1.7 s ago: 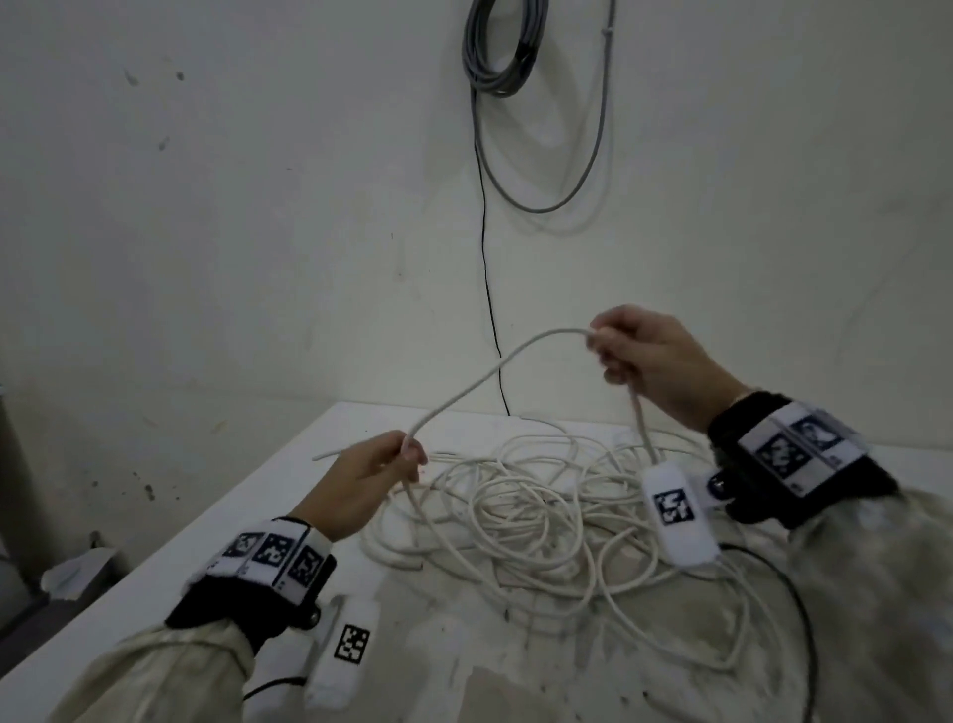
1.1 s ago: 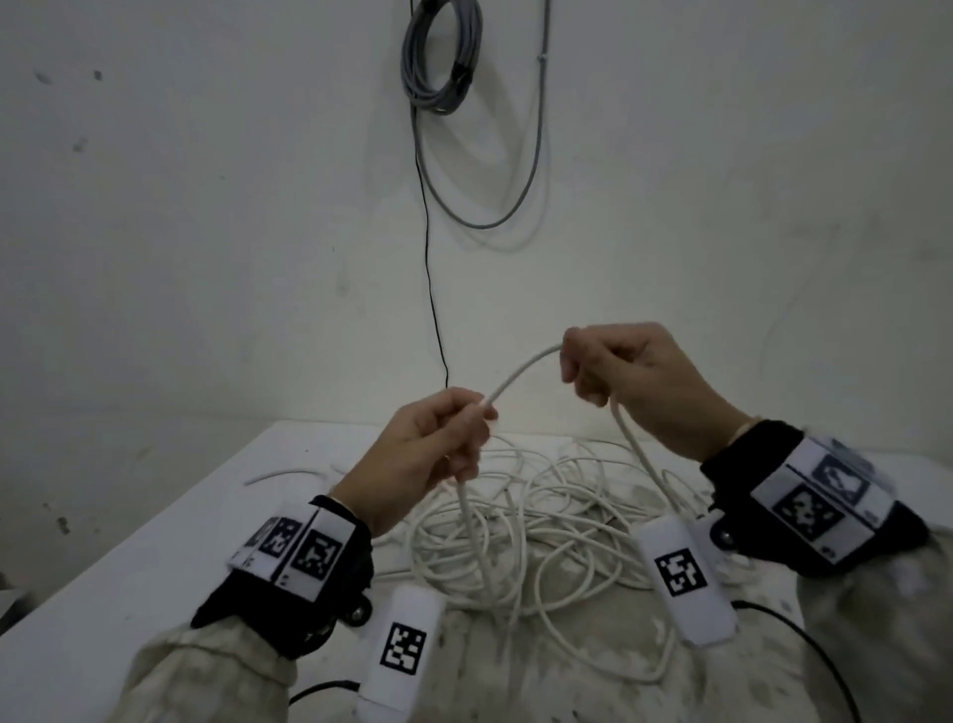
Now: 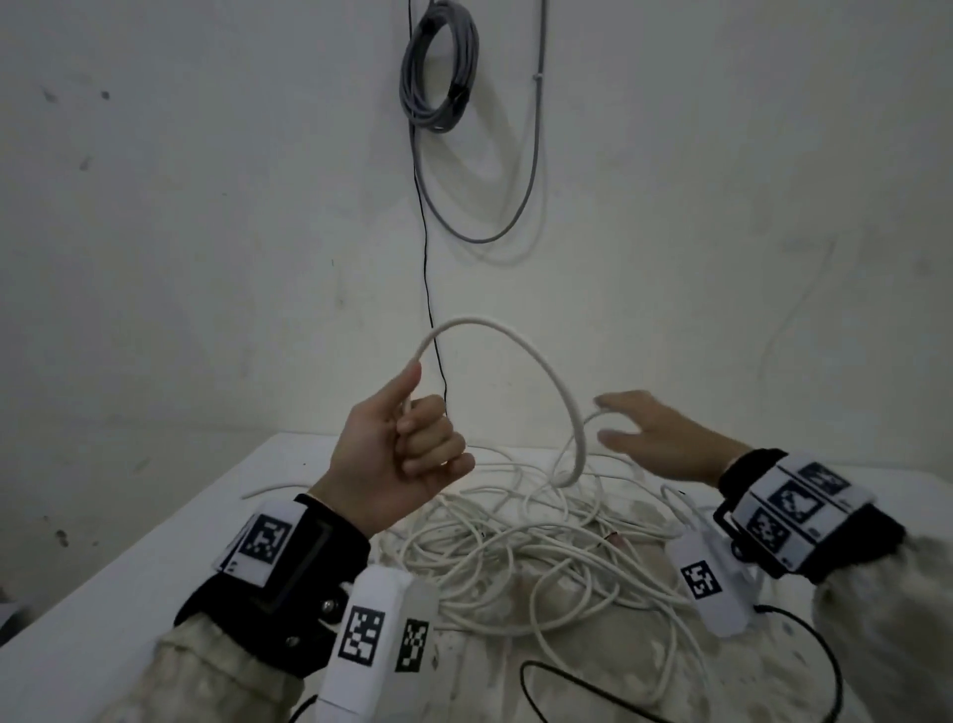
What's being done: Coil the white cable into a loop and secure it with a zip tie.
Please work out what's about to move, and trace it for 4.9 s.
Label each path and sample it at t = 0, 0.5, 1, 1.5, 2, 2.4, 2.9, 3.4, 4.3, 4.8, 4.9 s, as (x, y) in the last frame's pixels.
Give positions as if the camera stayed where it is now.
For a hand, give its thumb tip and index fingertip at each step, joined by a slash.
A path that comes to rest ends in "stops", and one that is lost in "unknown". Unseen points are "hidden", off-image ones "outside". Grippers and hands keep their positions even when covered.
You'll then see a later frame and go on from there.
white cable: (514, 334) (506, 364) (568, 321) (615, 450) (509, 540) (488, 490) (501, 487) (548, 469) (543, 471) (558, 516) (565, 525)
left hand: (420, 359)/(402, 431) (437, 391)/(483, 381) (479, 388)/(498, 358) (403, 364)/(426, 326) (483, 396)/(474, 354) (460, 415)/(475, 377) (505, 455)/(520, 447) (524, 416)/(500, 454) (496, 412)/(522, 449) (527, 438)/(539, 480) (548, 449)/(549, 499)
right hand: (599, 432)/(586, 414) (570, 405)/(540, 415) (652, 414)/(600, 379) (731, 687)/(727, 721) (571, 568)/(540, 533) (568, 514)/(586, 535) (572, 457)/(571, 458) (556, 427)/(539, 457) (575, 418)/(554, 450) (574, 460)/(572, 511) (576, 468)/(579, 519)

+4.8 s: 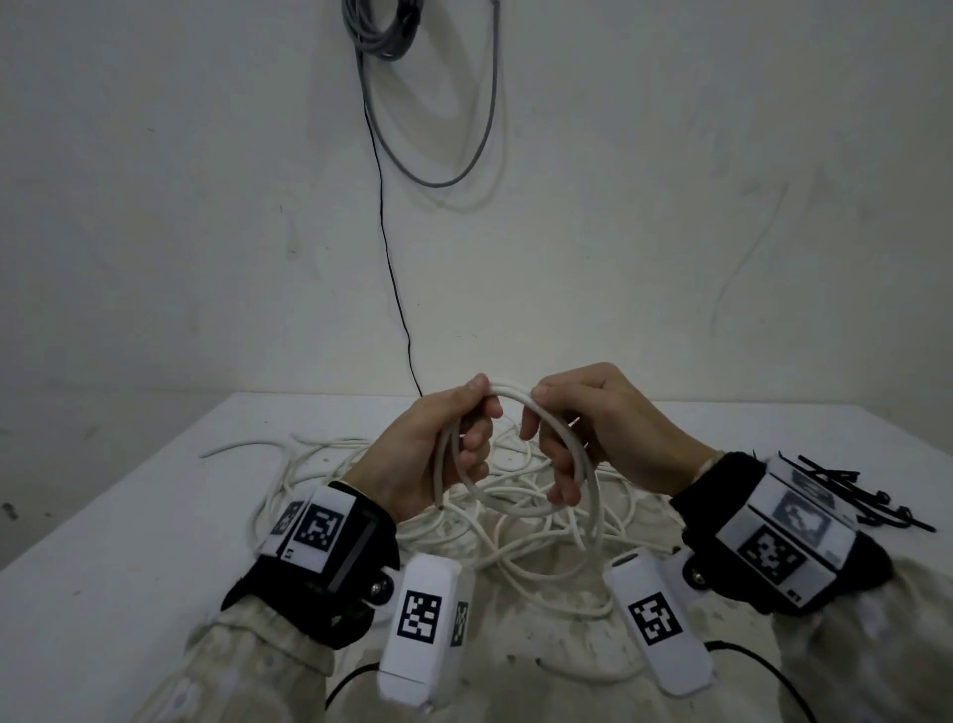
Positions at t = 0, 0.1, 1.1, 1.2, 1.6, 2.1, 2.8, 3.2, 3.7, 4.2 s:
white cable: (514, 447) (520, 454) (472, 374) (456, 362) (402, 326) (452, 356) (366, 356) (469, 390) (491, 384) (466, 385)
left hand: (483, 373)/(495, 414) (504, 383)/(504, 430) (380, 305)/(402, 368) (347, 290)/(375, 355) (316, 276)/(331, 318) (527, 391)/(500, 388) (437, 399)/(392, 380) (443, 324)/(441, 365) (458, 327)/(478, 340) (408, 294)/(438, 338)
right hand: (529, 393)/(527, 442) (531, 402)/(534, 449) (533, 399)/(517, 412) (529, 430)/(519, 435) (493, 447)/(482, 437) (485, 460)/(488, 461) (565, 352)/(541, 282) (505, 363)/(479, 366) (517, 294)/(505, 310) (485, 372)/(485, 371)

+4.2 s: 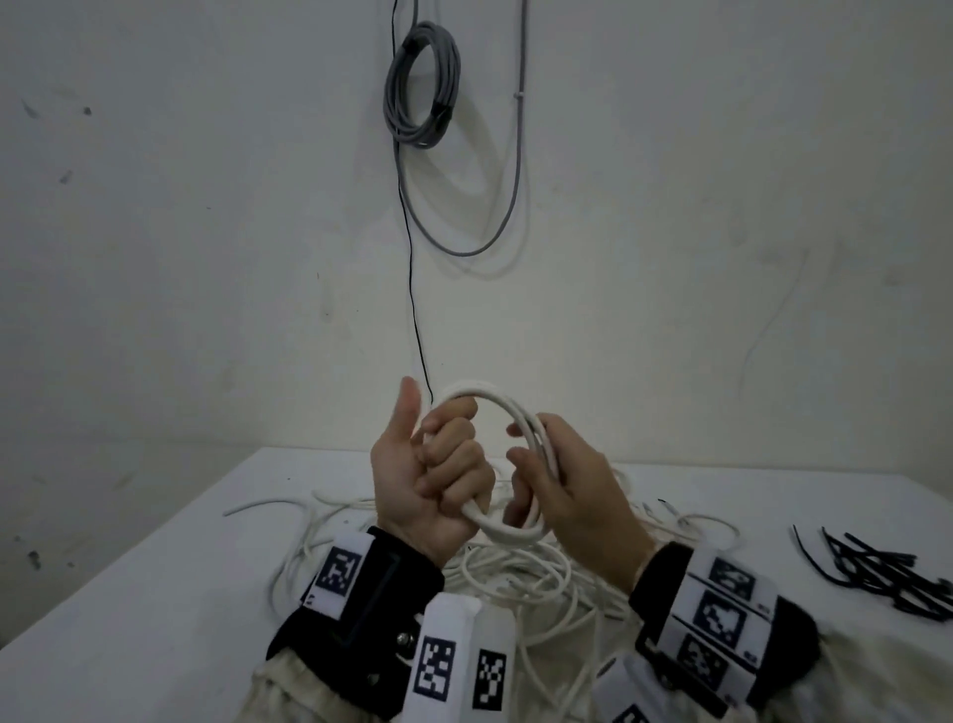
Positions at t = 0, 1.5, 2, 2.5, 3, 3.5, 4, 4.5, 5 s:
white cable: (491, 462) (447, 407) (428, 400) (417, 388) (430, 399) (462, 441) (390, 450) (425, 494) (348, 357)
left hand: (437, 372)/(466, 418) (378, 360)/(395, 384) (346, 359)/(373, 378) (481, 369)/(461, 386) (517, 398)/(496, 401) (543, 454)/(519, 468) (446, 500)/(419, 488) (407, 433)/(416, 492) (284, 318)/(310, 320)
right hand: (510, 448)/(510, 447) (566, 453)/(568, 465) (530, 486)/(509, 496) (511, 529)/(461, 518) (499, 512)/(497, 505) (518, 505)/(529, 506) (565, 406)/(583, 404) (574, 375)/(594, 371) (554, 455)/(515, 440)

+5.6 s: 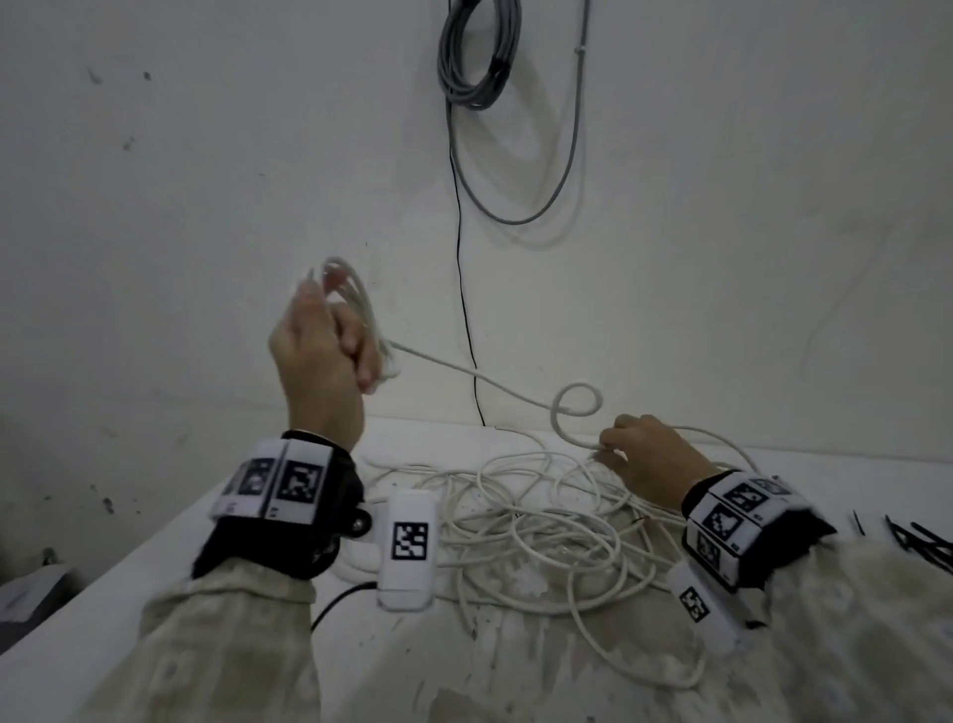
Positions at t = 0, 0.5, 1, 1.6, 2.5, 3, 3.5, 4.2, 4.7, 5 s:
white cable: (365, 321) (452, 334) (477, 333) (449, 330) (435, 355) (433, 413) (430, 354) (443, 354) (419, 323) (456, 353)
left hand: (302, 284)/(350, 297) (491, 340)/(494, 313) (470, 332)/(503, 342) (441, 324)/(464, 342) (423, 337)/(440, 366) (416, 352)/(413, 391) (396, 292)/(417, 314) (408, 291)/(424, 311) (434, 277)/(471, 337) (529, 365)/(509, 364)
right hand: (598, 444)/(609, 452) (534, 406)/(514, 412) (557, 420)/(584, 452) (583, 420)/(576, 418) (597, 384)/(575, 370) (564, 306)/(554, 300) (524, 419)/(526, 435) (555, 422)/(550, 424) (484, 510)/(461, 416) (512, 492)/(506, 464)

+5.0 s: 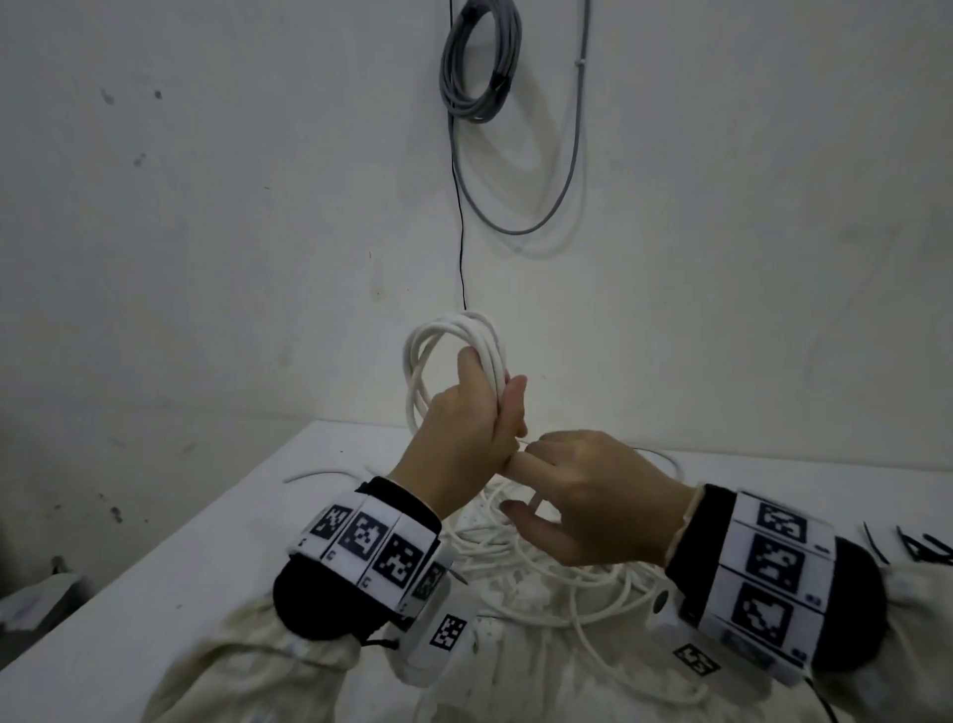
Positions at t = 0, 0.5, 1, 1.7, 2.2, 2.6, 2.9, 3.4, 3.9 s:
white cable: (454, 365) (451, 372) (424, 367) (437, 419) (489, 447) (526, 431) (567, 382) (554, 400) (572, 421)
left hand: (527, 377)/(507, 376) (534, 451)/(486, 400) (496, 405)/(461, 398) (405, 322)/(427, 391) (469, 370)/(457, 411) (493, 342)/(516, 392) (544, 412)/(547, 402) (500, 372)/(507, 434) (513, 336)/(575, 385)
right hand: (510, 505)/(505, 477) (610, 407)/(569, 405) (586, 293)/(599, 287) (555, 341)/(549, 357) (506, 320)/(482, 362) (543, 345)/(542, 373) (602, 302)/(592, 336) (601, 308)/(597, 374) (591, 313)/(609, 380)

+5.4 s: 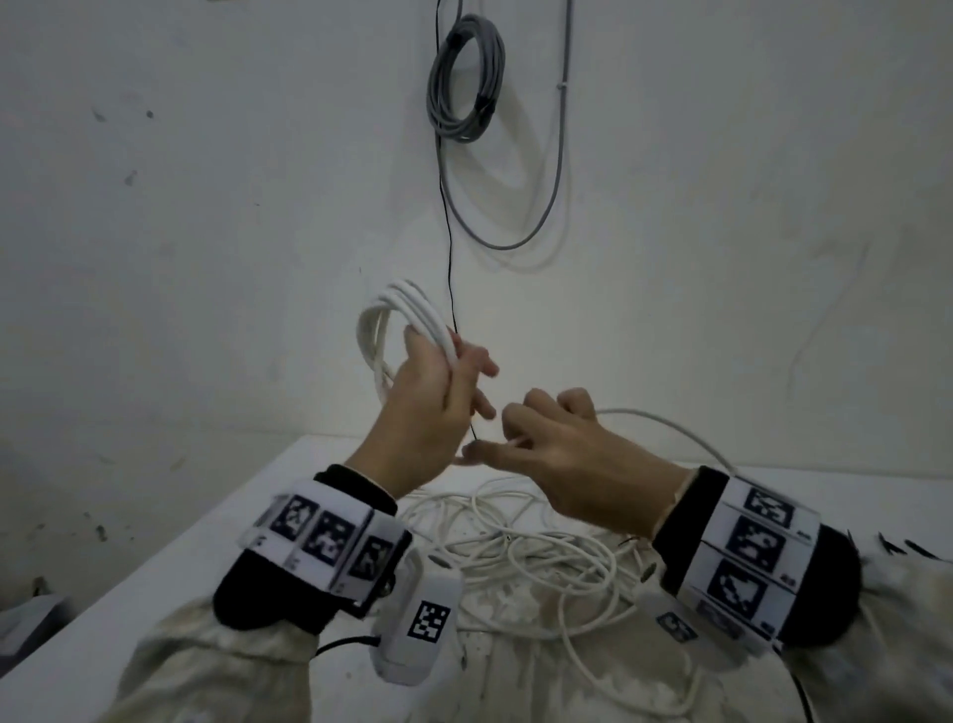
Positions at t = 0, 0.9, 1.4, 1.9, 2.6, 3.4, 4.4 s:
white cable: (407, 335) (470, 431) (448, 430) (502, 476) (555, 585) (591, 504) (610, 492)
left hand: (475, 343)/(469, 351) (420, 344)/(435, 412) (414, 347)/(430, 397) (534, 437)/(545, 473) (528, 421)/(587, 527) (530, 430)/(544, 428) (523, 444)/(548, 441)
right hand: (540, 439)/(475, 448) (564, 429)/(542, 375) (511, 538)/(510, 537) (486, 562)/(517, 545) (493, 565)/(517, 458) (616, 454)/(607, 455) (630, 421)/(640, 450)

